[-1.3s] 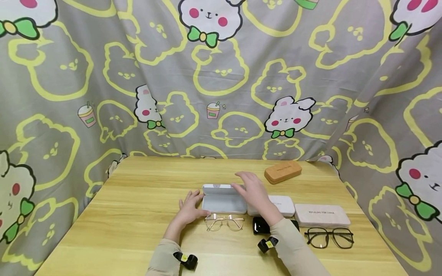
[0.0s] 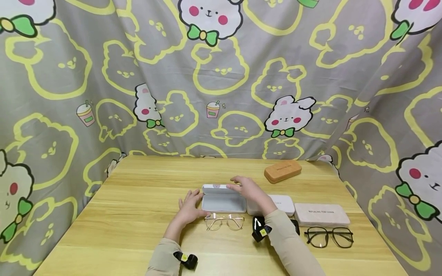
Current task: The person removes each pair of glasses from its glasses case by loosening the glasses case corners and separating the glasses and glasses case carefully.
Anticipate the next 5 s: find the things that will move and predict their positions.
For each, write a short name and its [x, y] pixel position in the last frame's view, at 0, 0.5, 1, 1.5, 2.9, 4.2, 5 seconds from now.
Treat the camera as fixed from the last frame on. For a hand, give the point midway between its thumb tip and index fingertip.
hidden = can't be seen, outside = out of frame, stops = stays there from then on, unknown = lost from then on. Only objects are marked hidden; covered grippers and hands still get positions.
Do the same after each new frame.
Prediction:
right hand: [229, 184] [227, 187] [227, 190] [225, 193] [225, 203] [226, 206] [227, 207]

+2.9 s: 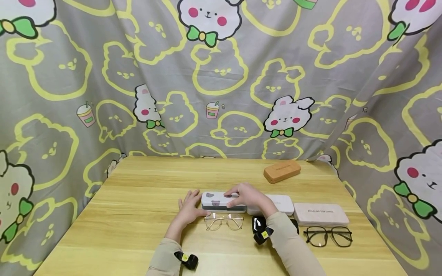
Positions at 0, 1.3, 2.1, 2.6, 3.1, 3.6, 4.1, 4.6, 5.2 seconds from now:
left hand: [206, 205] [207, 205] [206, 205] [206, 204] [205, 201] [206, 190] [224, 180] [246, 169] [258, 161]
right hand: [225, 203] [225, 206] [226, 206] [227, 203] [234, 193] [241, 187] [263, 177] [283, 167] [288, 165]

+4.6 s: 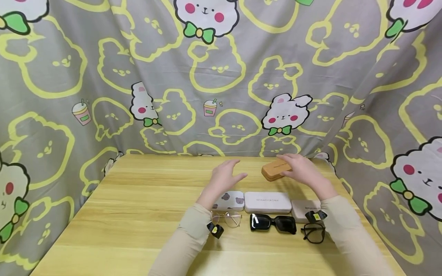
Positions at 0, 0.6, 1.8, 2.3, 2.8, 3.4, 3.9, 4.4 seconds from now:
orange-brown glasses case: [278, 169] [278, 169] [280, 169] [280, 167] [279, 168] [279, 168] [278, 162] [277, 158]
left hand: [244, 167] [256, 159] [273, 163] [275, 172] [274, 175] [272, 173] [272, 163] [269, 158]
right hand: [281, 165] [286, 163] [290, 164] [289, 164] [288, 166] [288, 166] [288, 163] [287, 160]

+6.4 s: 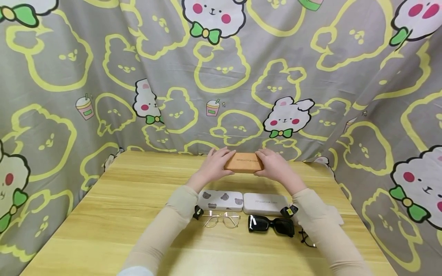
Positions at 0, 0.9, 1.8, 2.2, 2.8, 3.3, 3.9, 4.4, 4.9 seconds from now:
orange-brown glasses case: [244, 163] [220, 168] [203, 176] [195, 179] [185, 182] [176, 188] [172, 192] [172, 195] [173, 195]
left hand: [235, 162] [211, 169] [194, 177] [187, 180] [176, 184] [167, 189] [163, 192] [163, 195] [164, 196]
right hand: [256, 164] [233, 170] [215, 178] [208, 180] [198, 185] [189, 191] [184, 197] stops

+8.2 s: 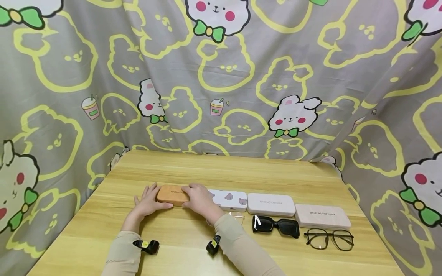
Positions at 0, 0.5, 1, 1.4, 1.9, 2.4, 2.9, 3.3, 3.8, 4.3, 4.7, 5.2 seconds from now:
right hand: [181, 198] [181, 197] [181, 198] [181, 196] [181, 191] [181, 189] [182, 189] [182, 187] [183, 183] [182, 183] [182, 185] [179, 188]

